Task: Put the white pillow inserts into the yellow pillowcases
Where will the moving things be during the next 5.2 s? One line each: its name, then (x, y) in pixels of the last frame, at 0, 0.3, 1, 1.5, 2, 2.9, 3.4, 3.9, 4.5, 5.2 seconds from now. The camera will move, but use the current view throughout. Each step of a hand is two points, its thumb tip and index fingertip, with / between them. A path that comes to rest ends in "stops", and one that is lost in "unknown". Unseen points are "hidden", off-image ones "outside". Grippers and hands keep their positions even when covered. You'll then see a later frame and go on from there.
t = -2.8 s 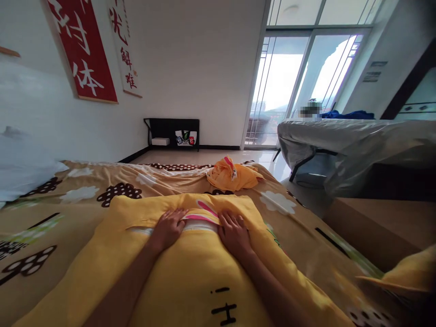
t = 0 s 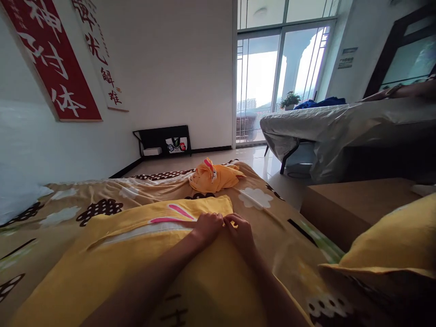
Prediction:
pillow in yellow rabbit pillowcase: (165, 263) (162, 265) (162, 263) (162, 264) (165, 264) (159, 270) stops
left hand: (218, 222)/(219, 222) (214, 220)/(213, 221) (201, 219)/(201, 222) (192, 218)/(192, 223) (169, 218)/(168, 224) (132, 226)/(128, 235) (123, 230)/(118, 241) (128, 220)/(123, 228) (96, 236)/(90, 246) (80, 247)/(82, 254)
right hand: (225, 218)/(222, 221) (217, 223)/(215, 225) (218, 223)/(216, 226) (218, 223)/(216, 227) (218, 224)/(216, 227) (217, 225)/(217, 230) (217, 225)/(218, 230) (216, 225)/(218, 230) (217, 225)/(219, 229) (219, 226)/(221, 228)

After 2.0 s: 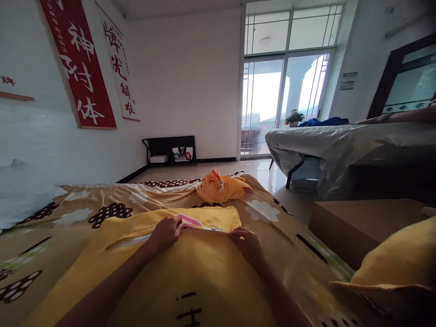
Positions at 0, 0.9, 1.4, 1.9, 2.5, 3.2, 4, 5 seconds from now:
pillow in yellow rabbit pillowcase: (177, 270) (172, 275) (171, 277) (170, 277) (170, 278) (170, 276) (167, 277) (162, 278)
left hand: (182, 224)/(181, 230) (149, 229)/(145, 238) (141, 232)/(136, 243) (146, 223)/(142, 230) (116, 236)/(109, 246) (99, 246)/(99, 254) (104, 253)/(111, 255) (129, 232)/(128, 224)
right hand: (229, 233)/(226, 237) (227, 234)/(227, 239) (227, 234)/(228, 240) (227, 234)/(228, 240) (228, 235)/(229, 240) (229, 236)/(230, 239) (220, 247)/(220, 243) (198, 231)/(202, 221)

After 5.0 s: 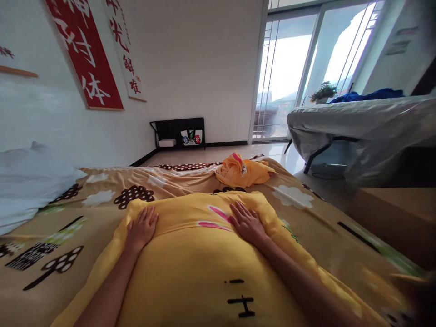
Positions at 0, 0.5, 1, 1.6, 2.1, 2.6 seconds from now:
pillow in yellow rabbit pillowcase: (198, 259) (199, 256) (200, 252) (198, 252) (193, 261) (197, 271)
right hand: (229, 216)/(230, 206) (254, 216)/(252, 210) (228, 203)/(229, 198) (237, 194)/(239, 185) (270, 244)/(266, 224) (308, 268)/(300, 245)

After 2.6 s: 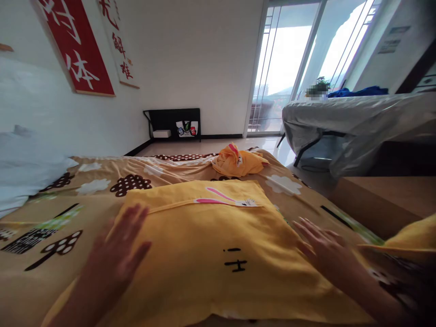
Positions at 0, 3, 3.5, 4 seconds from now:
pillow in yellow rabbit pillowcase: (199, 245) (199, 224) (211, 239) (212, 227)
left hand: (146, 240)/(146, 209) (56, 266)/(71, 239) outside (122, 170)/(120, 164)
right hand: (294, 242)/(289, 225) (329, 211)/(310, 208) (407, 85)/(391, 94) (301, 148)/(297, 148)

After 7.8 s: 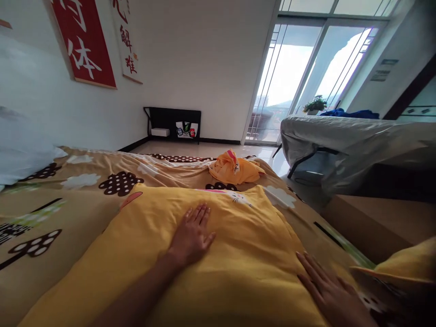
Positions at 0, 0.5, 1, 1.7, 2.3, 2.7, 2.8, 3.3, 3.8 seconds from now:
pillow in yellow rabbit pillowcase: (198, 250) (198, 250) (198, 250) (198, 250) (198, 250) (198, 250) (198, 250) (197, 240) (197, 246)
left hand: (214, 233)/(210, 210) (214, 237)/(210, 214) (215, 199)/(214, 195) (214, 200)/(211, 197) (214, 200)/(211, 196) (174, 194)/(171, 194) unknown
right hand: (302, 281)/(291, 261) (210, 198)/(209, 189) (225, 200)/(222, 197) (235, 192)/(234, 183) (240, 201)/(242, 198) (245, 202)/(247, 197) (244, 201)/(247, 197) (249, 201)/(249, 196) (215, 222)/(214, 206)

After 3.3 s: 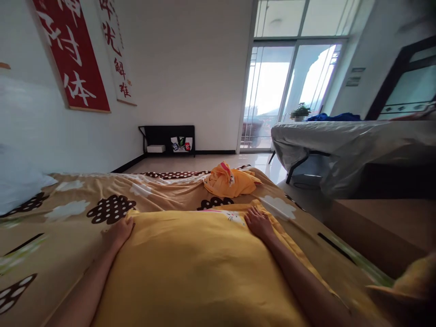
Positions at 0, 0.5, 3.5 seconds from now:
pillow in yellow rabbit pillowcase: (194, 267) (191, 278) hidden
left hand: (130, 217)/(127, 220) (183, 238)/(187, 224) unknown
right hand: (247, 215)/(247, 209) (210, 246)/(208, 226) unknown

